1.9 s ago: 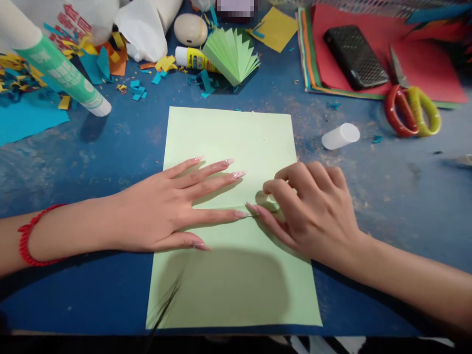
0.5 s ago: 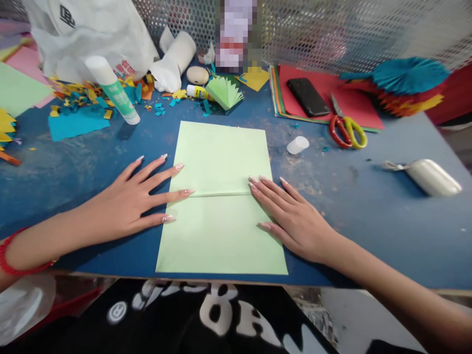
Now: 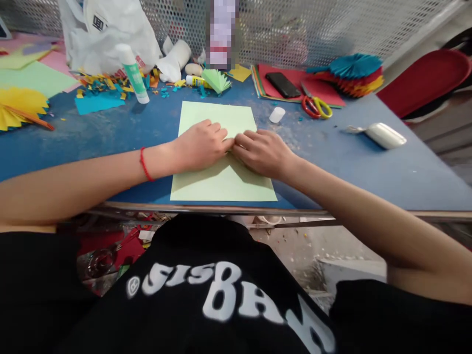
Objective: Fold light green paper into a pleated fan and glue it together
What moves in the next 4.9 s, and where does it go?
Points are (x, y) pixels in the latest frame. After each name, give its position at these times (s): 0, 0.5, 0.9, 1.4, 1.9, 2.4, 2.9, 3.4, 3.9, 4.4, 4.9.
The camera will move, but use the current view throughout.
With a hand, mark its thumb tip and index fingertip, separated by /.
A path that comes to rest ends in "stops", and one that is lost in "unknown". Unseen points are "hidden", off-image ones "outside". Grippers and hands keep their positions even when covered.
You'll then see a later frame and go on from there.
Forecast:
light green pleated paper strip: (229, 146) (228, 88) (200, 90) (192, 93) (192, 90) (195, 89) (195, 92) (201, 83) (197, 82) (195, 82) (202, 80)
left hand: (225, 149)/(222, 148) (214, 73)/(214, 91) (212, 80)/(199, 99) (203, 84)/(198, 89) (197, 69)/(193, 86) (199, 70)/(198, 85) unknown
right hand: (236, 149)/(235, 152) (247, 81)/(244, 94) (216, 97)/(216, 109) (189, 105)/(206, 122) (205, 109)/(201, 83) (200, 106)/(198, 96) (192, 107)/(197, 99) (197, 107)/(205, 105) (199, 120)/(209, 118) (202, 93)/(211, 111) (196, 106)/(205, 103)

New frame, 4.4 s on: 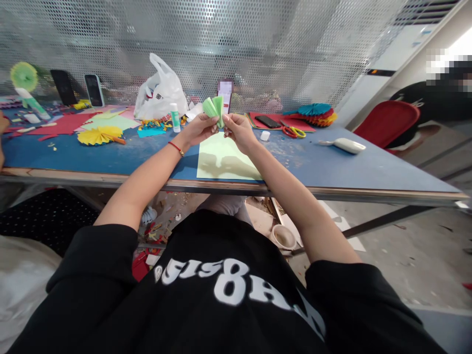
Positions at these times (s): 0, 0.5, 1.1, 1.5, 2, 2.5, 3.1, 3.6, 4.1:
light green pleated paper strip: (215, 111) (219, 110) (214, 112) (215, 115) (214, 112) (219, 133) stops
left hand: (222, 114)/(216, 123) (214, 108)/(215, 113) (220, 118)/(219, 121) (223, 121)/(222, 122) (222, 116)/(220, 120) (226, 141)/(221, 139) (224, 129)/(221, 134) (223, 129)/(221, 134) (226, 126)/(219, 141)
right hand: (221, 112)/(223, 126) (217, 119)/(220, 122) (216, 122)/(220, 130) (214, 126)/(221, 131) (217, 126)/(228, 125) (221, 120)/(216, 123) (226, 114)/(223, 124) (221, 119)/(225, 123) (218, 116)/(229, 123)

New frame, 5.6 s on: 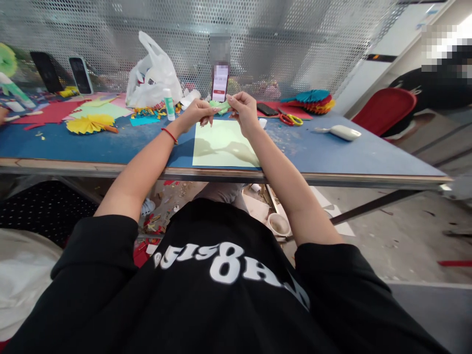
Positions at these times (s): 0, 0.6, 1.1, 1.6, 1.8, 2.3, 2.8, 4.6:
light green pleated paper strip: (219, 110) (220, 109) (216, 114) (215, 110) (214, 111) (215, 111) (215, 117) (200, 120)
left hand: (222, 109)/(211, 122) (220, 111)/(210, 123) (227, 124)/(217, 131) (224, 114)/(214, 122) (224, 120)/(215, 125) (226, 118)/(214, 126) (227, 120)/(214, 128) (216, 111)/(203, 121)
right hand: (224, 92)/(232, 103) (221, 93)/(230, 102) (209, 111)/(220, 113) (215, 104)/(221, 111) (212, 106)/(221, 114) (213, 105)/(222, 114) (211, 106)/(224, 115) (276, 129)/(281, 123)

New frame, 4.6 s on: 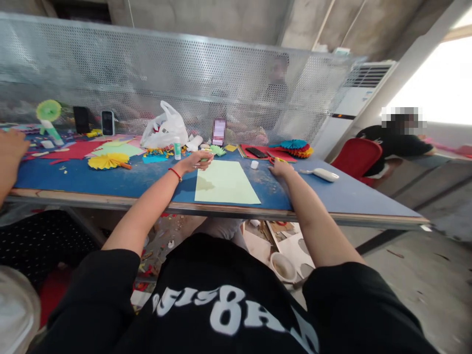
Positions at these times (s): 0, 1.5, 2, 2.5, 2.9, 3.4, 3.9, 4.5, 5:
light green pleated paper strip: (204, 161) (211, 157) (212, 155) (214, 155) (214, 156) (216, 160) (215, 160) (210, 154) (211, 153)
scissors with red and yellow handles: (275, 160) (257, 163) (243, 170) (240, 170) (234, 167) (236, 172) (235, 173) (230, 171) hidden
left hand: (217, 155)/(206, 162) (213, 148)/(222, 155) (221, 147)/(215, 156) (224, 152)/(218, 160) (223, 154)/(218, 161) (224, 158)/(216, 165) (222, 158)/(215, 165) (218, 156)/(209, 162) (216, 153)/(207, 160)
right hand: (268, 170)/(272, 165) (242, 160)/(245, 167) (226, 164)/(244, 171) (226, 164)/(243, 172) (225, 165)/(243, 173) (225, 169)/(245, 177) (223, 170)/(243, 178) (216, 169)/(231, 177) unknown

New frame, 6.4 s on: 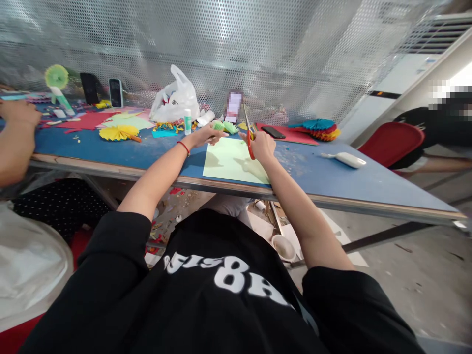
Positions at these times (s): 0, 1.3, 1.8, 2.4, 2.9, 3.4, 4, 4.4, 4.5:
light green pleated paper strip: (220, 127) (230, 148) (227, 146) (226, 141) (227, 134) (223, 138) (236, 146) stops
scissors with red and yellow handles: (249, 135) (270, 149) stops
left hand: (229, 135)/(213, 138) (234, 133)/(239, 138) (234, 122)/(243, 136) (239, 134)/(246, 127) (224, 118)/(230, 116) (218, 118)/(223, 122) (236, 148)/(234, 153) stops
right hand: (241, 133)/(249, 144) (227, 141)/(232, 146) (223, 142)/(227, 158) (220, 154)/(226, 159) (227, 136)/(234, 147) (226, 143)/(233, 152) (230, 151)/(238, 158) (230, 148)/(236, 153) (233, 141)/(235, 144)

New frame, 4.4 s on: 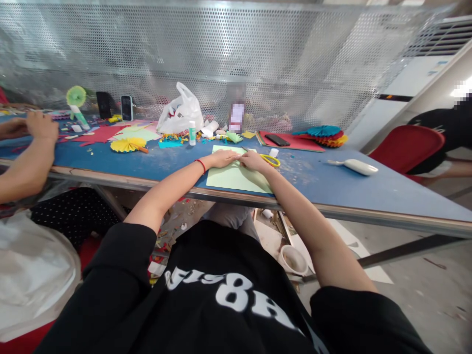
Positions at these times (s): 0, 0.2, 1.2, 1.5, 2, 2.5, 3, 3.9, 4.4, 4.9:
light green pleated paper strip: (239, 156) (237, 156) (234, 149) (234, 147) (236, 144) (238, 144) (238, 149) (244, 149) (245, 146) (240, 149)
left hand: (239, 159)/(240, 161) (238, 159)/(239, 158) (239, 136)/(232, 156) (234, 130)/(230, 147) (238, 136)/(234, 143) (239, 140)/(235, 142) (244, 146)/(238, 145) (253, 152)/(241, 159) (250, 146)/(241, 153) (243, 136)/(234, 150)
right hand: (234, 157)/(239, 162) (236, 150)/(239, 153) (231, 147)/(237, 157) (234, 143)/(238, 152) (238, 141)/(242, 147) (239, 142)/(244, 146) (235, 147)/(246, 143) (242, 141)/(251, 138) (244, 137)/(249, 140) (230, 156)/(241, 157)

